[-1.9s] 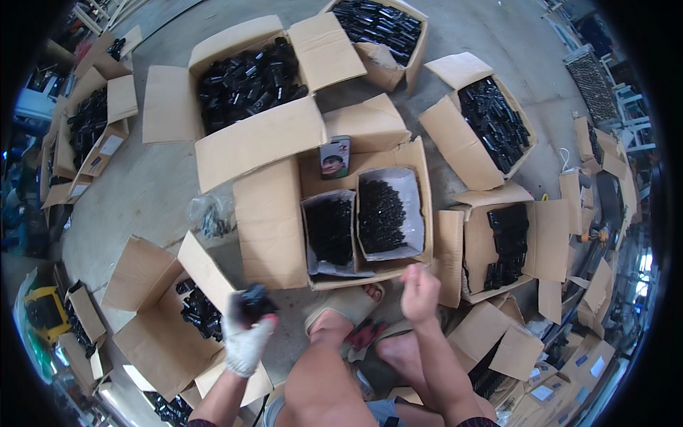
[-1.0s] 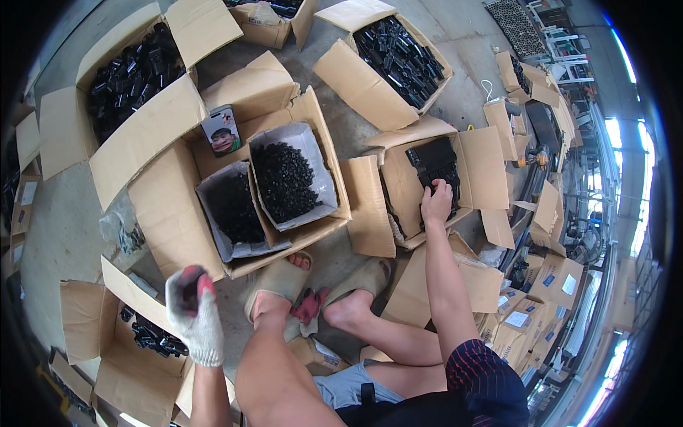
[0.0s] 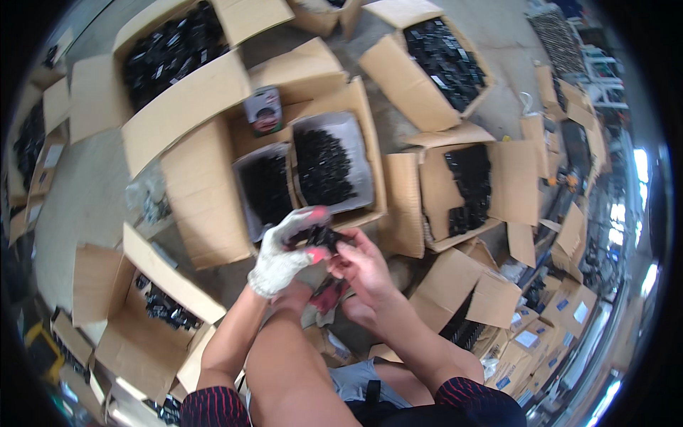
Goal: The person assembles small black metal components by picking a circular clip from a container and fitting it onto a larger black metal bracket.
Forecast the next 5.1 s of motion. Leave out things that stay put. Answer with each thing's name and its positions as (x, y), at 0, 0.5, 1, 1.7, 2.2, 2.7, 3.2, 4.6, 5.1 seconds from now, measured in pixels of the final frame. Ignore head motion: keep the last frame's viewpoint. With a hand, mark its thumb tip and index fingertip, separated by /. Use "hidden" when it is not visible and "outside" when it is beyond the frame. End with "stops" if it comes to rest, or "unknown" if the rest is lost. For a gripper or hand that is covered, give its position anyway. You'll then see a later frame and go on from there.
black metal clamp bracket: (323, 237) (314, 233) (309, 225) (300, 226) (295, 226) (288, 229) (240, 225) (280, 237) (288, 235)
left hand: (328, 259)/(325, 213) (310, 248)/(299, 206) (302, 233)/(297, 202) (301, 234)/(289, 200) (296, 229)/(282, 199) (292, 237)/(277, 204) (243, 232)/(220, 206) (294, 263)/(276, 215) (299, 264)/(283, 216)
right hand: (343, 243)/(339, 235) (334, 246)/(331, 238) (332, 239)/(329, 227) (321, 248)/(315, 235) (321, 244)/(313, 233) (311, 247)/(303, 238) (308, 219)/(299, 207) (301, 238)/(305, 230) (306, 238)/(313, 232)

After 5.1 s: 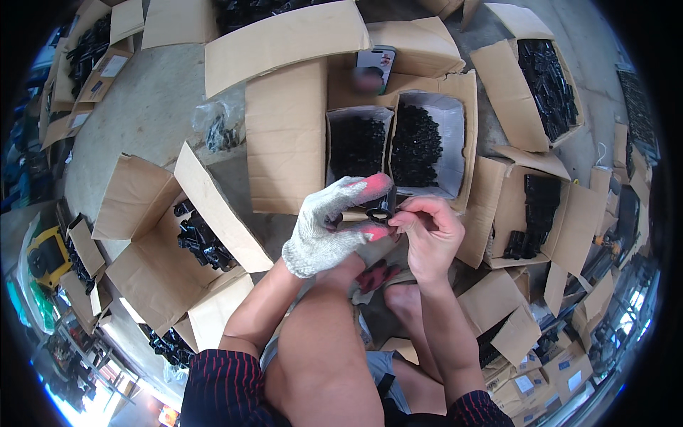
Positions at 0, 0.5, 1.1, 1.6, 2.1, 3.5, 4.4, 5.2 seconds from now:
black metal clamp bracket: (374, 205) (375, 196) (374, 182) (372, 177) (386, 183) (384, 172) (365, 176) (373, 173)
left hand: (373, 239)/(375, 183) (380, 221)/(377, 173) (368, 194)/(365, 173) (366, 188)/(363, 169) (386, 199)/(382, 171) (390, 194)/(375, 166) (376, 196)/(364, 168) (378, 191)/(365, 168)
right hand: (392, 213)/(401, 210) (387, 210)/(392, 200) (382, 181)/(387, 168) (411, 157)/(408, 149) (415, 168)/(412, 158) (388, 185)/(396, 180) (375, 189)/(389, 192) (384, 191)/(398, 195)

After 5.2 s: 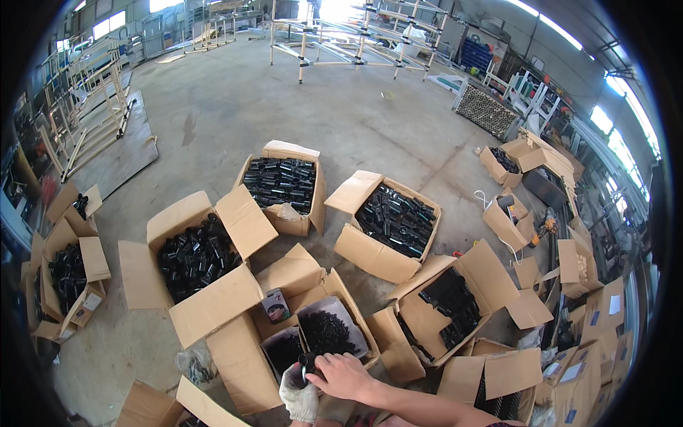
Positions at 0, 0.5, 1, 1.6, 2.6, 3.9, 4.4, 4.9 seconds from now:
black metal clamp bracket: (306, 366) (305, 365) (290, 363) hidden hidden hidden hidden hidden
black metal clamp bracket: hidden hidden hidden hidden (428, 295) (425, 301) (428, 305) (432, 318)
left hand: (315, 375)/(300, 365) (315, 374)/(300, 365) (304, 386)/(287, 377) (296, 383)/(276, 373) outside/(199, 426) (246, 407)/(220, 396) (275, 390)/(258, 378) (284, 390)/(267, 377)
right hand: (311, 372)/(324, 371) (310, 370)/(323, 371) (263, 400)/(273, 401) (338, 384)/(331, 369) (434, 301)/(436, 292) (427, 309)/(432, 297) (427, 311)/(435, 305) (431, 316)/(438, 316)

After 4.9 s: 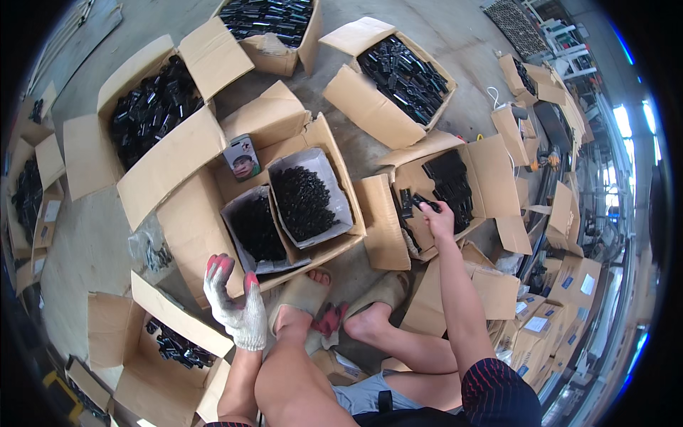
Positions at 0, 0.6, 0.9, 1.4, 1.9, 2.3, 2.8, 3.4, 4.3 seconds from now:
black metal clamp bracket: (425, 204) (334, 280) (310, 276) (307, 275) (306, 278) (299, 282) (244, 285) (252, 271) (274, 275)
small black bolt: hidden hidden hidden hidden hidden hidden hidden (268, 254) (288, 270)
left hand: (249, 277)/(227, 261) (327, 292)/(331, 274) (312, 296)/(308, 270) (311, 302)/(298, 260) (316, 309)/(301, 264) (310, 309)/(294, 268) (248, 294)/(225, 270) (259, 280)/(230, 257) (294, 299)/(259, 266)
right hand: (425, 202)/(431, 204) (333, 283)/(325, 265) (317, 279)/(308, 259) (314, 282)/(311, 257) (312, 281)/(309, 259) (303, 284)/(302, 264) (259, 235)/(252, 228) (270, 254)/(266, 245) (294, 277)/(294, 270)

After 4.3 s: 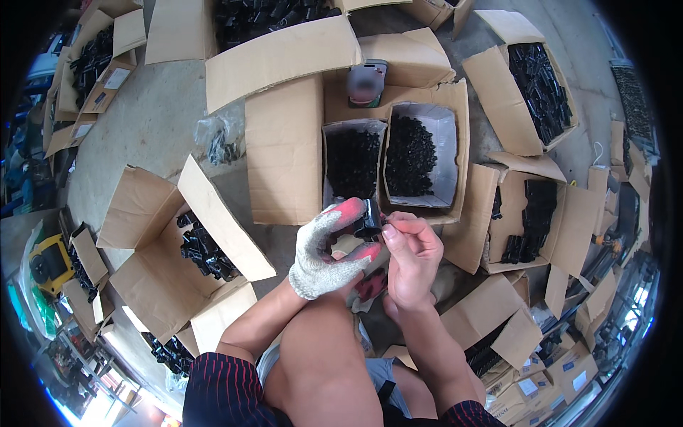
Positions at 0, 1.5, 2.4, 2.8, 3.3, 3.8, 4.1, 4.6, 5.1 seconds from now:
black metal clamp bracket: (363, 220) (364, 194) (372, 189) (366, 182) (366, 181) (367, 182) (366, 183) (372, 188) (367, 189)
small black nut: hidden hidden (392, 193) (378, 192) (378, 190) (379, 192) (378, 192) hidden hidden
left hand: (370, 254)/(353, 203) (367, 208)/(364, 197) (373, 208)/(366, 191) (372, 204)/(359, 179) (372, 204)/(357, 180) (374, 205)/(358, 181) (372, 206)/(358, 182) (373, 213)/(363, 188) (372, 212)/(359, 186)
right hand: (385, 232)/(390, 224) (405, 157)/(410, 154) (396, 195)/(399, 189) (380, 197)/(384, 189) (382, 194)/(384, 187) (381, 195)/(386, 188) (379, 192)/(385, 192) (378, 192)/(386, 202) (371, 201)/(385, 200)

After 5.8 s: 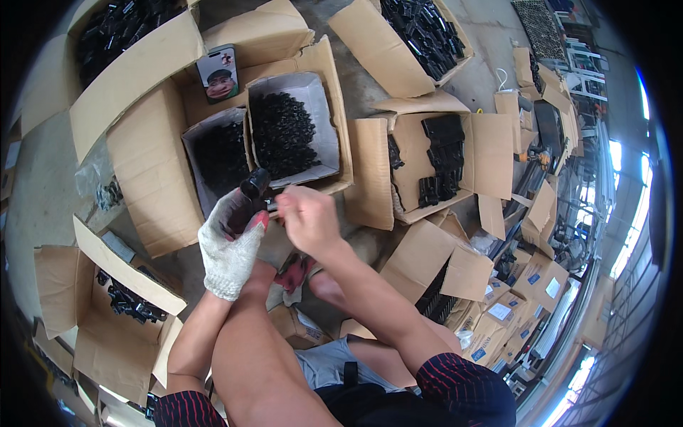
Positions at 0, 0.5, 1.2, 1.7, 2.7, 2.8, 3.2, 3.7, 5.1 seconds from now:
black metal clamp bracket: (253, 194) (104, 283) hidden hidden hidden hidden hidden hidden hidden
black metal clamp bracket: hidden (442, 187) (418, 169) (272, 178) (268, 205) (262, 201) (200, 229) (191, 225) (224, 207)
left hand: (263, 217)/(247, 191) (118, 290)/(106, 282) (256, 251)/(240, 208) (281, 185)/(261, 153) (264, 206)/(254, 170) (268, 212)/(248, 168) (202, 232)/(180, 207) (192, 227)/(173, 204) (241, 211)/(209, 176)
right hand: (277, 197)/(285, 208) (433, 189)/(446, 179) (431, 169)/(427, 162) (293, 199)/(292, 186) (284, 216)/(282, 191) (281, 218)/(280, 195) (249, 177)/(245, 162) (232, 170)/(220, 153) (242, 231)/(241, 194)

